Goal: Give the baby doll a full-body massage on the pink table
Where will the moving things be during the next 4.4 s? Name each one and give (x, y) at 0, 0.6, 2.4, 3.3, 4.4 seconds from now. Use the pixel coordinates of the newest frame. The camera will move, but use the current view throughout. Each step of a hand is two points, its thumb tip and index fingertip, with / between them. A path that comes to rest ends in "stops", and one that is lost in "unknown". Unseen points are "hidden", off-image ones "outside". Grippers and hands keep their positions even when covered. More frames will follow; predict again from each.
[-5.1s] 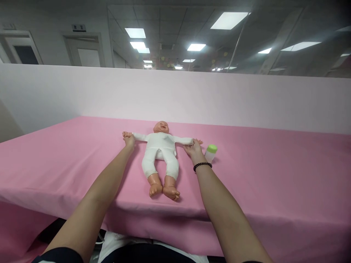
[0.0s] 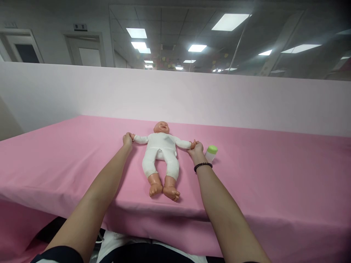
right hand: (194, 143)/(197, 143) (194, 143)/(196, 143) (193, 143)/(197, 141) (188, 139)/(192, 133) (188, 138)/(192, 133)

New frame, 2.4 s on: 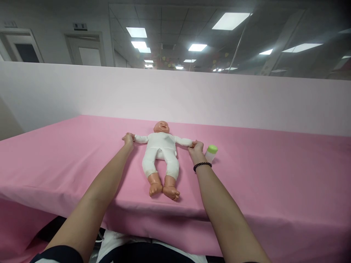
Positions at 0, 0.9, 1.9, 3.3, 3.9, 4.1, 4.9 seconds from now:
left hand: (134, 136)/(128, 136) (138, 134)/(129, 131) (137, 134)/(129, 131) (147, 139)/(144, 136) (139, 129)/(133, 126) (143, 135)/(142, 129) (142, 132)/(139, 128)
right hand: (193, 142)/(197, 141) (188, 139)/(192, 132) (188, 137)/(192, 133) (177, 140)/(179, 135) unknown

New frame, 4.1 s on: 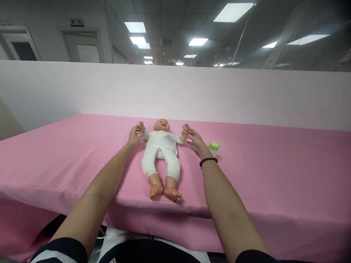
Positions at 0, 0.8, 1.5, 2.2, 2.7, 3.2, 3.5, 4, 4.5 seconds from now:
right hand: (184, 136)/(185, 129) (185, 135)/(187, 130) (180, 135)/(178, 135) (186, 152)/(185, 155) (183, 125)/(185, 123) (181, 134)/(182, 134) (186, 137)/(188, 137) (182, 144)/(181, 143) unknown

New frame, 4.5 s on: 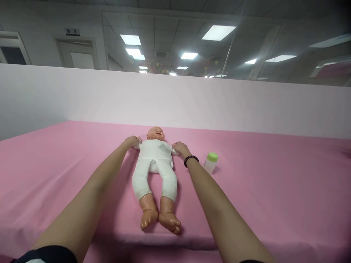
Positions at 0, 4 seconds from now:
left hand: (139, 139)/(138, 139) (136, 172)/(132, 170)

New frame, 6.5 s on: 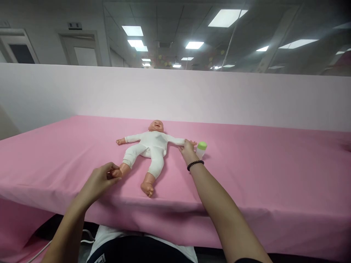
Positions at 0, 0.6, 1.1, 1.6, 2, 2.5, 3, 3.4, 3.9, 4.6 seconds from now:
left hand: (120, 178)/(117, 176) (140, 152)/(137, 152) (124, 186)/(129, 180) (131, 140)/(123, 140) (124, 137)/(117, 132) (143, 136)/(145, 132) (132, 133)/(129, 131) (136, 134)/(136, 130) (140, 136)/(141, 133) (130, 134)/(128, 134)
right hand: (185, 139)/(189, 135) (166, 137)/(168, 132) (184, 142)/(193, 139) (143, 195)/(149, 170) (164, 182)/(162, 170) (159, 147)/(151, 141) (176, 174)/(164, 168) (164, 156)/(153, 149) (162, 158)/(152, 153) (175, 173)/(164, 167)

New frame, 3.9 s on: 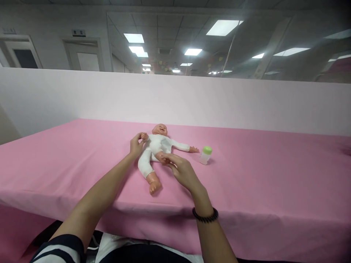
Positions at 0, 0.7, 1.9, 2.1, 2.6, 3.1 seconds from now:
left hand: (146, 139)/(146, 136) (135, 137)/(133, 137) (146, 141)/(147, 137) (134, 137)/(131, 138) (148, 142)/(149, 138) (132, 138)/(129, 139)
right hand: (169, 163)/(159, 158) (184, 178)/(172, 172) (168, 159)/(158, 154) (177, 175)/(166, 170) (165, 157)/(156, 151) (181, 187)/(170, 181)

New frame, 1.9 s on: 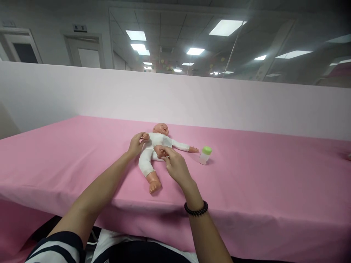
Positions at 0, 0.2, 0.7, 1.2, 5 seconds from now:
baby doll in white onesie: (157, 148) (156, 148) (156, 147) (157, 148) (165, 151)
left hand: (146, 139)/(147, 136) (134, 136)/(131, 136) (148, 141)/(149, 137) (132, 136)/(129, 137) (195, 186)/(204, 185)
right hand: (168, 158)/(158, 153) (176, 174)/(166, 169) (165, 156)/(155, 150) (180, 186)/(169, 180) (160, 129)/(177, 130)

